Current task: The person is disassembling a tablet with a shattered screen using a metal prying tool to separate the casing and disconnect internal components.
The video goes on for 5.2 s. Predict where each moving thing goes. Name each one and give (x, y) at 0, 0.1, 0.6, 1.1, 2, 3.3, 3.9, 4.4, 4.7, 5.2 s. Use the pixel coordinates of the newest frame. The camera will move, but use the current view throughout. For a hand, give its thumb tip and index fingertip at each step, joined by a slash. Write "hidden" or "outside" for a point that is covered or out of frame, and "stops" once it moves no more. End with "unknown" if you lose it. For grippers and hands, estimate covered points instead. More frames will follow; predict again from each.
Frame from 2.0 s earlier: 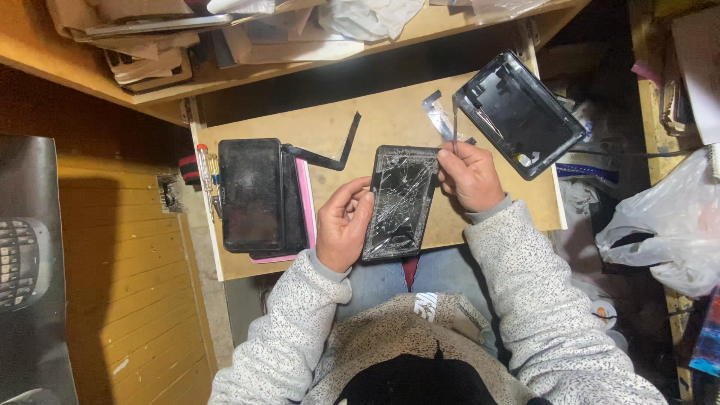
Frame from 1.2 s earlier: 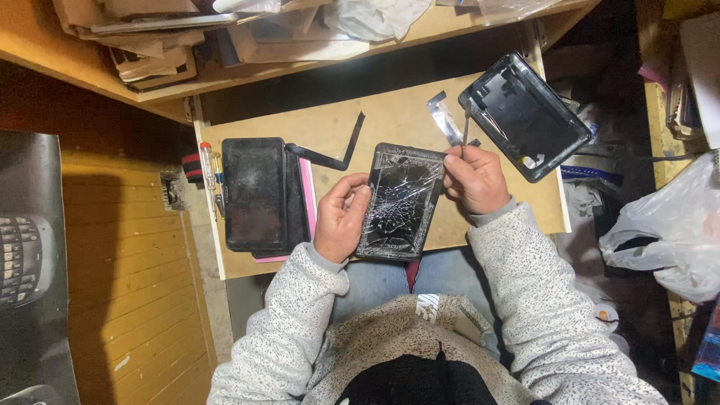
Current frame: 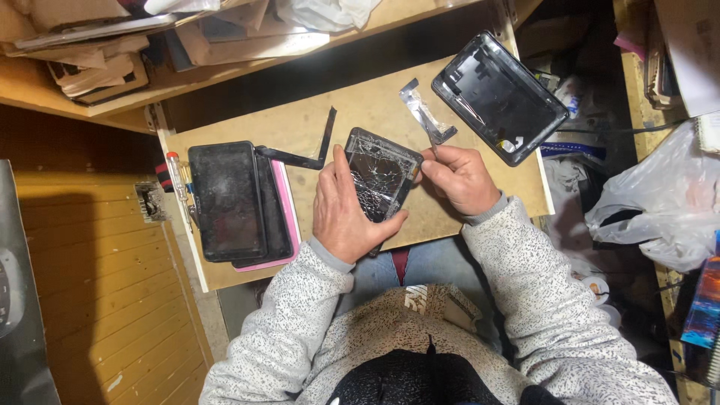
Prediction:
metal prying tool: (433, 147) (433, 148) (435, 147) (436, 142) (447, 177) hidden (444, 181) (444, 183) (444, 182) (451, 191)
left hand: (406, 217)/(334, 144) (404, 217)/(335, 143) (402, 217)/(335, 144) (402, 224)/(341, 145) (388, 213)/(326, 150) (389, 214)/(334, 149) (390, 214)/(334, 149) (390, 213)/(335, 149) (391, 214)/(334, 150) (393, 219)/(339, 150)
right hand: (420, 161)/(411, 158) (423, 165)/(415, 159) (421, 169)/(411, 160) (424, 167)/(416, 160) (456, 181)/(452, 174) (422, 168)/(440, 175) (443, 185)/(439, 182) (449, 189)/(447, 192) (444, 185)/(437, 183) (453, 194)/(448, 186)

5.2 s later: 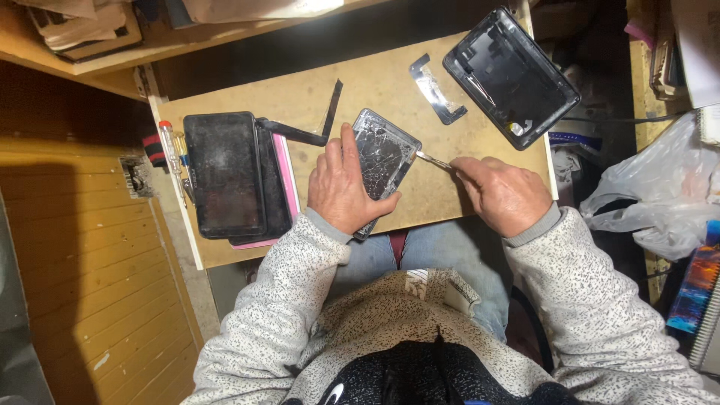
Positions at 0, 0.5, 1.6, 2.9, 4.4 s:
tablet with shattered screen: (374, 172) (378, 171) (371, 174) (374, 201) (381, 204)
metal prying tool: (458, 172) (458, 176) (443, 190) (453, 189) (458, 190)
left hand: (397, 199)/(345, 125) (403, 196)/(338, 121) (327, 193)/(313, 149) (326, 196)/(378, 176) (354, 207)/(356, 169)
right hand: (460, 175)/(454, 167) (459, 178)/(453, 171) (422, 207)/(418, 203) (419, 206)/(424, 196) (420, 209)/(428, 200)

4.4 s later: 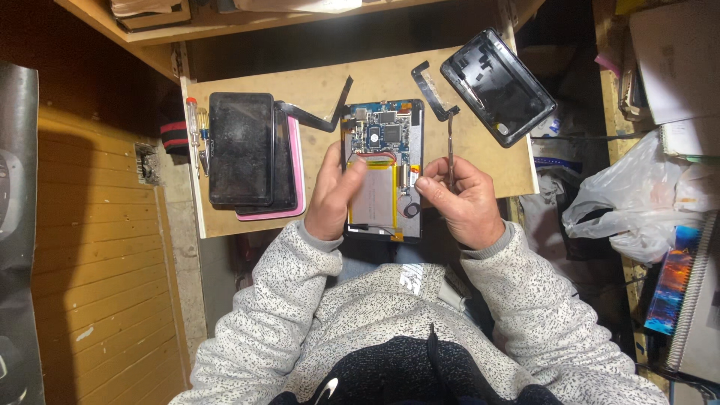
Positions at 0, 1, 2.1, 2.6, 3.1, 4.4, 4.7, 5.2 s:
metal prying tool: (451, 163) (448, 163) (448, 163) (448, 162) (448, 161) (445, 162) (441, 163) (433, 162)
left hand: (361, 162)/(364, 137) (397, 189)/(342, 123) (392, 184)/(338, 120) (390, 183)/(336, 119) (392, 185)/(338, 121) (382, 178)/(340, 121) (376, 166)/(345, 122) (362, 161)/(350, 131)
right hand: (417, 179)/(424, 173) (414, 180)/(421, 172) (416, 179)/(421, 172) (414, 179)/(421, 173) (414, 179)/(421, 173) (413, 178)/(419, 173) (410, 178)/(417, 172) (412, 173)/(413, 163)

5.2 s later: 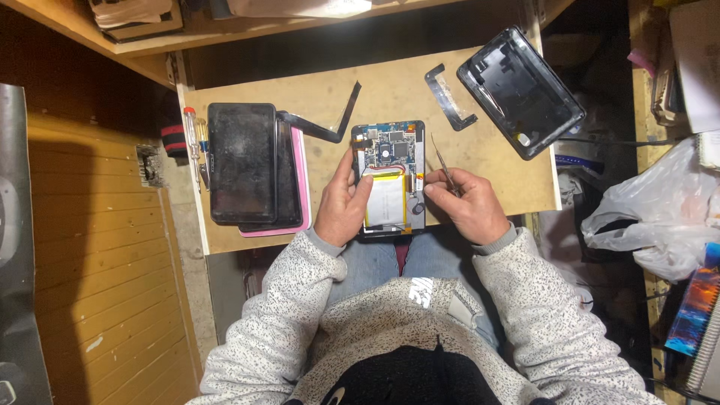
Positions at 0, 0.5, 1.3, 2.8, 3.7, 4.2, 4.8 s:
left hand: (372, 177)/(358, 143) (371, 173)/(356, 155) (363, 172)/(360, 164) (363, 152)/(367, 145) (366, 149)/(365, 145) (369, 152)/(363, 143) (367, 151)/(366, 138)

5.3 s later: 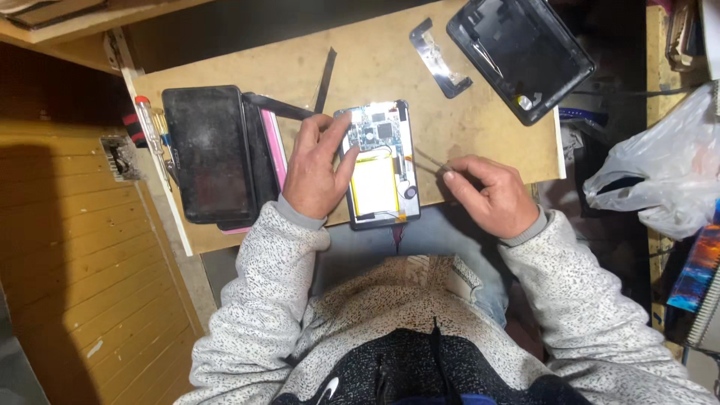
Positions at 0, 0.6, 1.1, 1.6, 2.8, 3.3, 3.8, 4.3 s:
metal prying tool: (456, 175) (451, 217) (434, 212) (418, 200) (434, 206) (433, 193) (433, 182) (431, 186)
left hand: (352, 149)/(348, 118) (371, 214)/(358, 162) (380, 221)/(359, 163) (379, 223)/(358, 164) (383, 226)/(365, 170) stops
right hand: (447, 175)/(443, 170) (450, 223)/(448, 219) (434, 214)/(436, 216) (405, 207)/(419, 207) (430, 209)/(445, 217) (427, 197)/(445, 201) (426, 188)/(440, 186) (419, 190)/(436, 195)

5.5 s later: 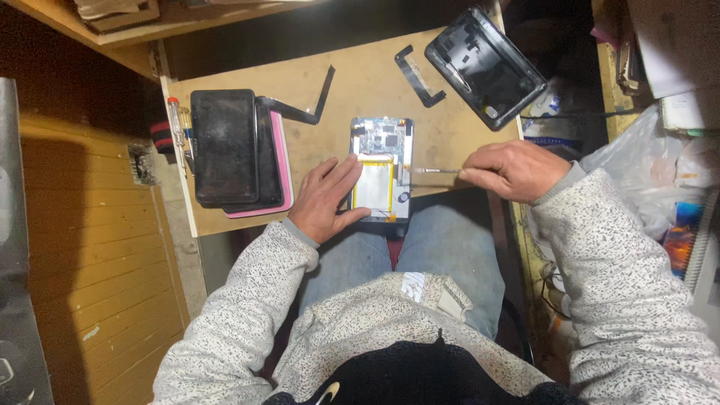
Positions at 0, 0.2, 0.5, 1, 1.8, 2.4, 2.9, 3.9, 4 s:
tablet with shattered screen: (380, 172) (380, 168) (382, 166) (361, 140) (364, 156) (379, 161) (386, 158) (393, 154) (394, 153)
metal prying tool: (459, 171) (460, 141) (465, 138) stops
left hand: (370, 214)/(361, 166) (381, 213)/(360, 158) (418, 199)/(362, 137) (359, 174)/(353, 137) (326, 151)/(339, 145) (349, 195)/(338, 154) (342, 166)/(348, 153) (347, 144)/(360, 140) (346, 143)/(361, 140)
right hand: (457, 171)/(463, 176) (465, 148)/(464, 140) (462, 144)/(465, 136) (404, 198)/(402, 186) (382, 165)/(383, 140) (404, 164)/(402, 143) (405, 161)/(408, 149) (405, 149)/(411, 135) (406, 145)/(409, 134)

